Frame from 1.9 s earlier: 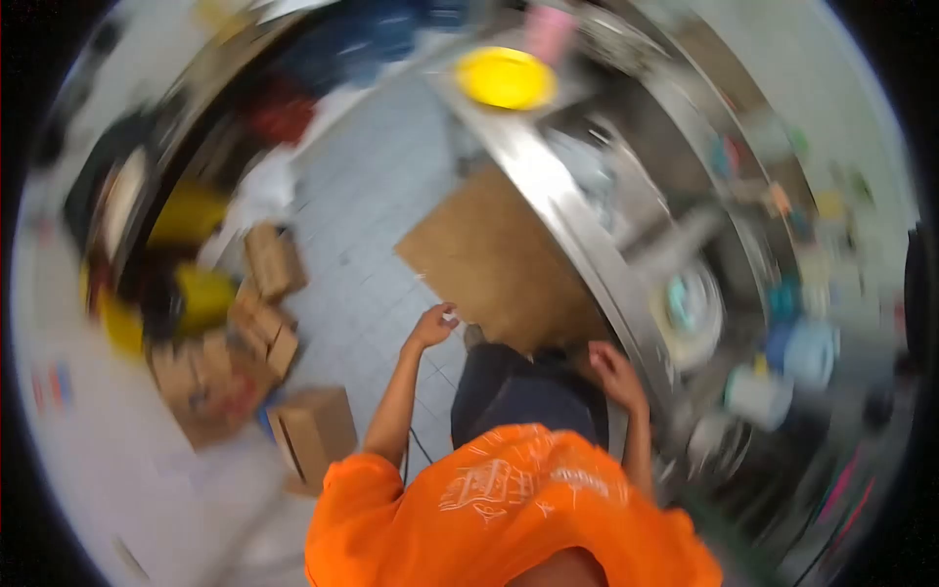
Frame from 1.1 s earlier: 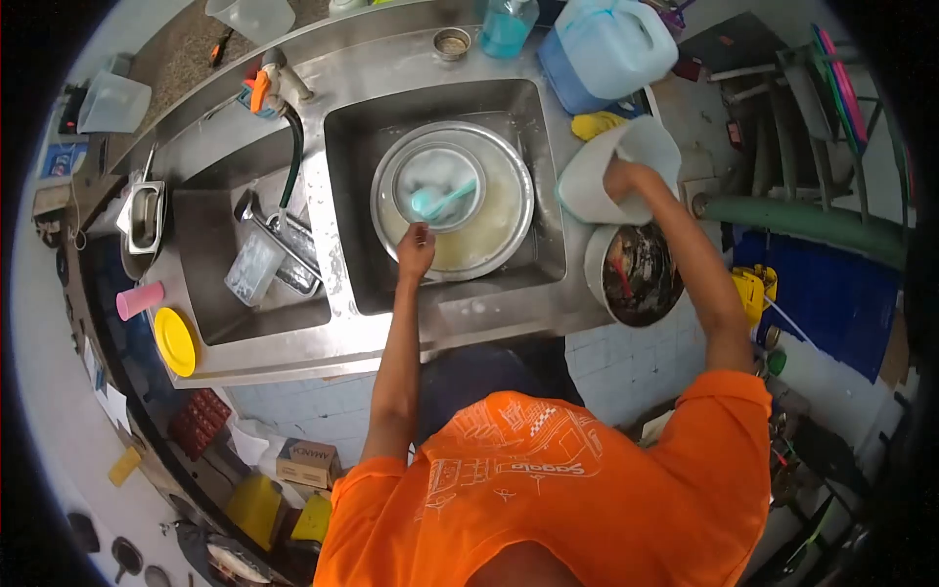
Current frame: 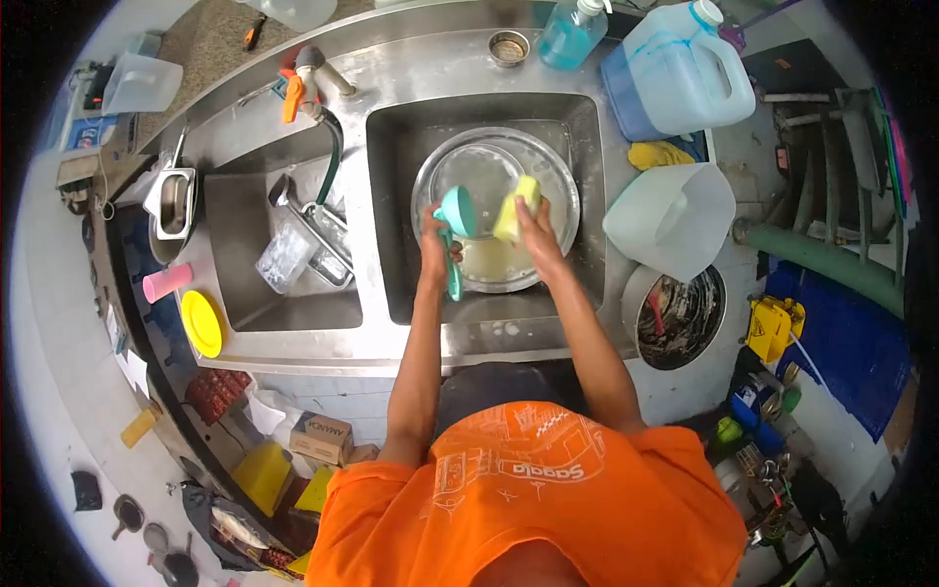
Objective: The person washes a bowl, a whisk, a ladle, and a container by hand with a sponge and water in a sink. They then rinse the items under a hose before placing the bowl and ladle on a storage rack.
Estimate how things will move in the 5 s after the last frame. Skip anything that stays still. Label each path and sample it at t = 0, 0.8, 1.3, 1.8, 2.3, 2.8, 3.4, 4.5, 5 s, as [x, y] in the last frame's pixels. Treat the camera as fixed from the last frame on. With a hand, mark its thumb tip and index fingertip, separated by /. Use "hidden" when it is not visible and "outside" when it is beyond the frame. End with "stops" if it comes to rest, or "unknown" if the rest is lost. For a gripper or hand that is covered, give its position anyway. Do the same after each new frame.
teal plastic ladle: [455, 229] [463, 235] [478, 230] [460, 225] [444, 228] [319, 275] [325, 247] stops
yellow sponge: [516, 210] [482, 218] [480, 182] [491, 181] [470, 238] [595, 265] hidden [740, 260] [353, 313]
small metal pot: [478, 183] [478, 183] [478, 183] [478, 183] [478, 183] [478, 183] [485, 187] [397, 180] [356, 285]
left hand: [443, 215]/[448, 205] [461, 198]/[464, 206] [466, 213]/[463, 201] [451, 205]/[463, 202] [431, 222]/[424, 212] [310, 269]/[312, 266] [464, 218]/[454, 216] [364, 247]/[374, 249] [323, 304]/[319, 286]
right hand: [519, 196]/[526, 197] [474, 218]/[471, 201] [471, 207]/[480, 181] [484, 180]/[480, 186] [476, 233]/[478, 211] [593, 289]/[586, 274] [646, 204]/[647, 190] [748, 277]/[765, 234] [373, 316]/[343, 284]

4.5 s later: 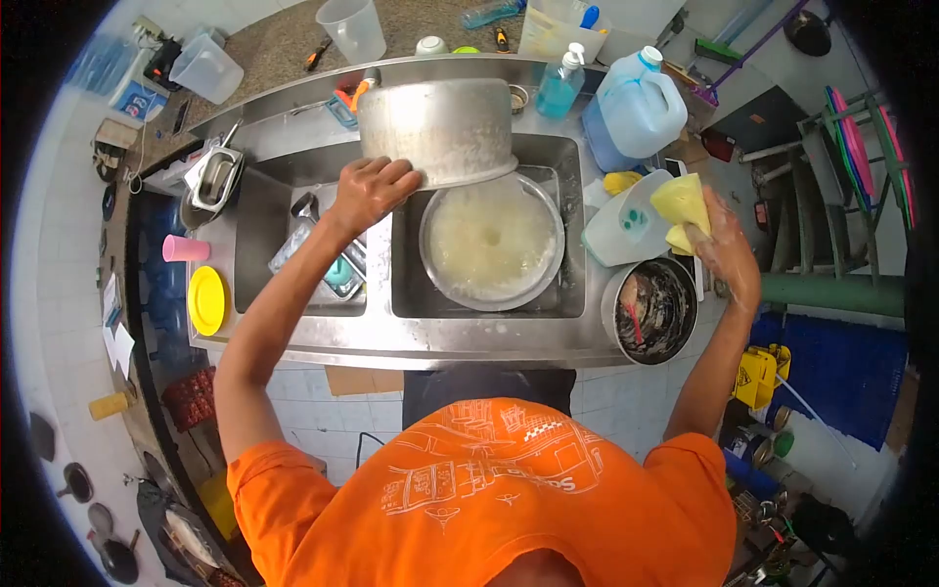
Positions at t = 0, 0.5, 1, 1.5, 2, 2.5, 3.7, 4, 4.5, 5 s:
yellow sponge: [682, 210] [372, 258] [344, 282] [372, 279] [358, 295] [366, 267] [354, 267] [365, 266] [375, 243] [387, 276]
small metal pot: [437, 134] [377, 255] [361, 267] [357, 265] [363, 265] [356, 261] [357, 257] [364, 256] [362, 259] [363, 266]
left hand: [403, 179]/[413, 175] [337, 275]/[337, 258] [321, 287]/[323, 275] [318, 291]/[319, 276] [318, 285]/[320, 272] [315, 285]/[315, 263] [319, 284]/[321, 278] [325, 285]/[326, 277] [325, 290]/[326, 284] [324, 291]/[324, 275]
right hand: [692, 220]/[698, 186] [388, 263]/[371, 229] [348, 279]/[350, 274] [368, 270]/[369, 261] [358, 296]/[354, 283] [367, 265]/[380, 255] [361, 266]/[351, 251] [368, 270]/[365, 260] [369, 254]/[369, 252] [369, 286]/[361, 271]

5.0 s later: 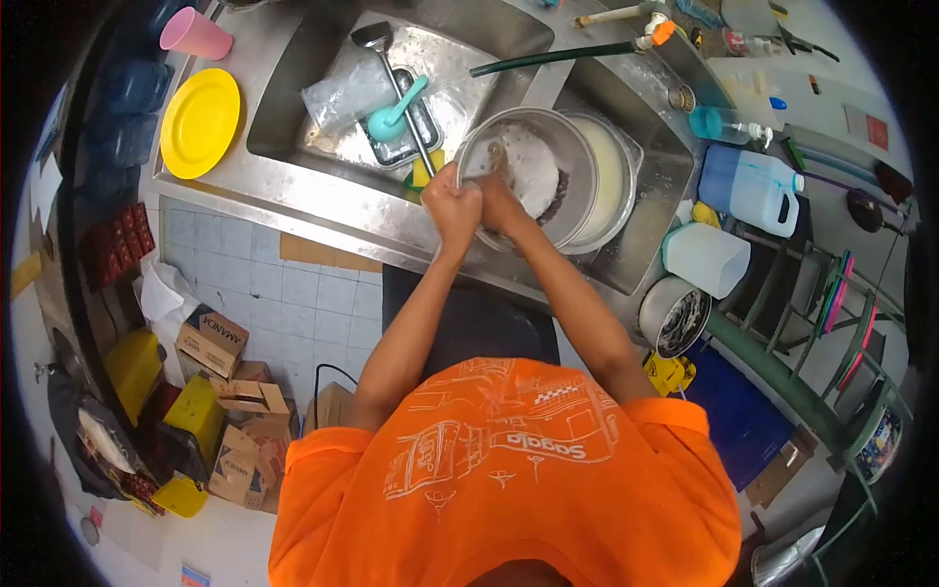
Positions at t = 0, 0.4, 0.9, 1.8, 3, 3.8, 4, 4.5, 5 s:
yellow sponge: [503, 184] [501, 219] [504, 193] [510, 144] hidden [507, 142] [503, 155] [493, 186] [484, 217]
small metal pot: [525, 179] [521, 187] [527, 197] [523, 182] [522, 177] [521, 182] [524, 191] [527, 193] [533, 196]
left hand: [463, 185]/[470, 164] [451, 188]/[458, 175] [458, 195]/[455, 196] [458, 186]/[461, 180] [456, 175]/[463, 161] [453, 181]/[455, 172] [457, 183]/[451, 185] [460, 186]/[462, 165] [467, 179]/[468, 178]
right hand: [473, 184]/[470, 162] [506, 223]/[502, 198] [475, 212]/[468, 199] [506, 154]/[501, 147] [485, 196]/[475, 185] [514, 141]/[516, 146] [488, 192]/[488, 189] [481, 200]/[478, 194] [469, 191]/[471, 183]

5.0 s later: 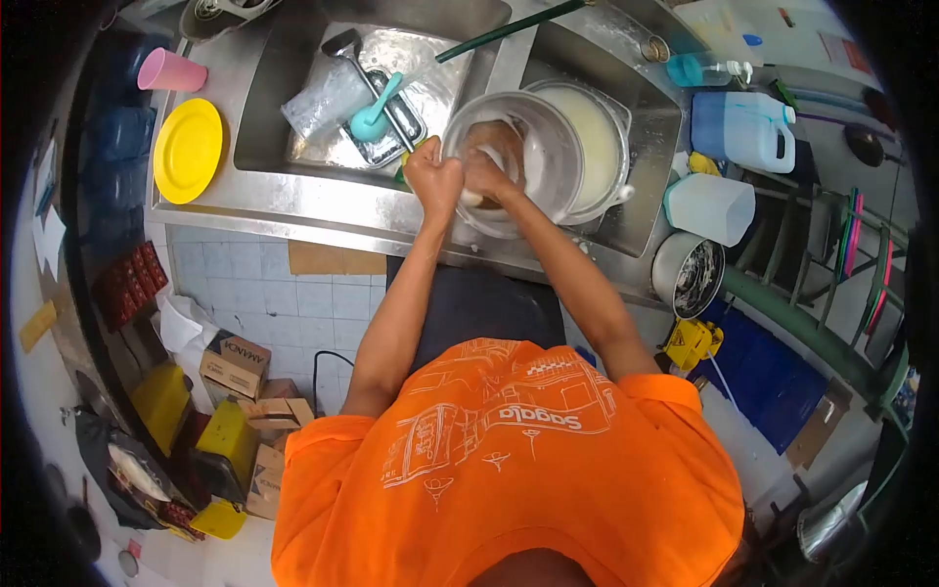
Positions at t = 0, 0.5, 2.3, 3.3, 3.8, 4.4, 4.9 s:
yellow sponge: [472, 195] [527, 157] [746, 215] [724, 217] [638, 229] [628, 246] [629, 248]
small metal pot: [512, 163] [521, 122] [402, 86] [435, 54] stops
large steel bowl: [580, 153] [580, 153] [580, 153] [602, 152] [631, 164] [718, 182] [632, 143]
left hand: [442, 156]/[443, 155] [490, 134]/[483, 120] [408, 71]/[403, 62] [542, 163]/[538, 154] [595, 130]/[598, 124] [672, 169]/[682, 162] [582, 142]/[579, 129]
right hand: [453, 171]/[454, 164] [527, 174]/[517, 147] [743, 210]/[736, 205] [732, 223]/[723, 208] [646, 221]/[631, 229] [636, 242]/[623, 244] [633, 244]/[621, 246]

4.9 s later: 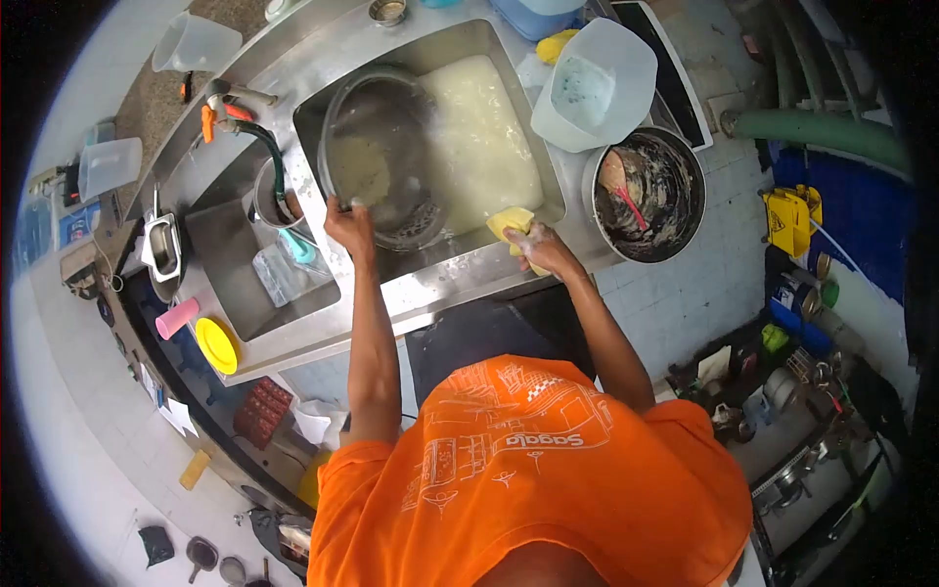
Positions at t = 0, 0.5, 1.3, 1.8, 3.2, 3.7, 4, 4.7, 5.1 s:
yellow sponge: [515, 230] [542, 236] [542, 223] [506, 178] [436, 200] [418, 164] [375, 165] [405, 168] [437, 226]
large steel bowl: [384, 157] [435, 153] [423, 162] stops
metal whisk: hidden hidden hidden [465, 166] [417, 194] [374, 199] [370, 247] [302, 311] [303, 252]
left hand: [357, 199]/[346, 192] [506, 150]/[502, 131] [496, 173]/[490, 170] [484, 178]/[473, 168] [399, 173]/[409, 160] [357, 180]/[379, 176] [361, 219]/[385, 220] [299, 292]/[314, 288] [318, 242]/[314, 243]
right hand: [507, 228]/[513, 230] [537, 237]/[537, 234] [542, 219]/[532, 225] [503, 195]/[501, 170] [407, 200]/[414, 186] [378, 159]/[393, 159] [338, 163]/[367, 154] [387, 154]/[399, 149] [408, 197]/[428, 187]

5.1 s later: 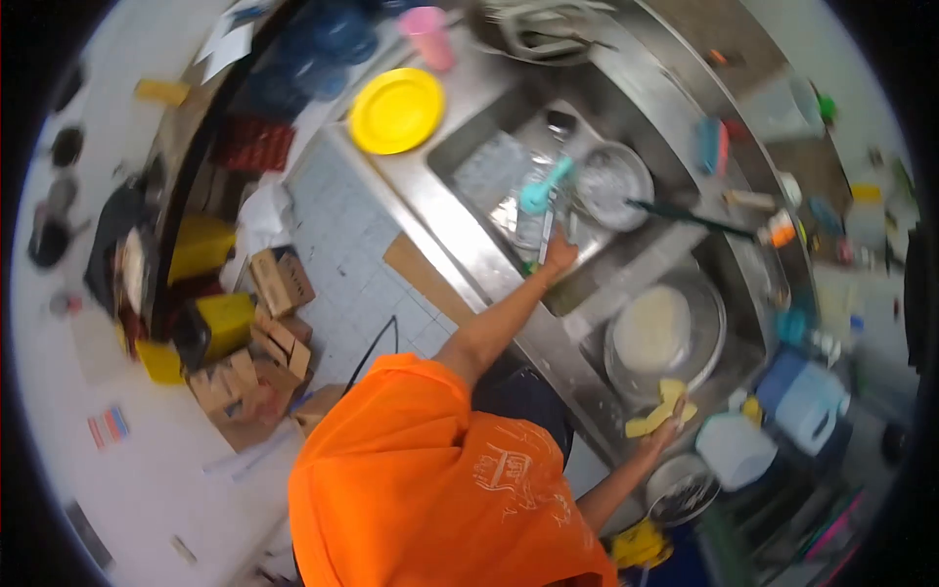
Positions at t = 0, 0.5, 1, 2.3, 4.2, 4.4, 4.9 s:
yellow sponge: [662, 411] [758, 483] [711, 451] [613, 333] [642, 323] [655, 288] [621, 344]
large steel bowl: [665, 336] [671, 335] [640, 319] [648, 329] stops
left hand: [573, 242]/[561, 227] [637, 348]/[640, 332] [599, 320]/[585, 298] [634, 292]/[618, 279] [633, 295]/[624, 278] [629, 292]/[621, 273] [634, 287]/[621, 272]
right hand: [686, 393]/[682, 389] [768, 471]/[767, 471] [721, 440]/[723, 433] [610, 340]/[618, 336] [641, 335]/[650, 330] [643, 292]/[662, 283] [611, 342]/[617, 336]

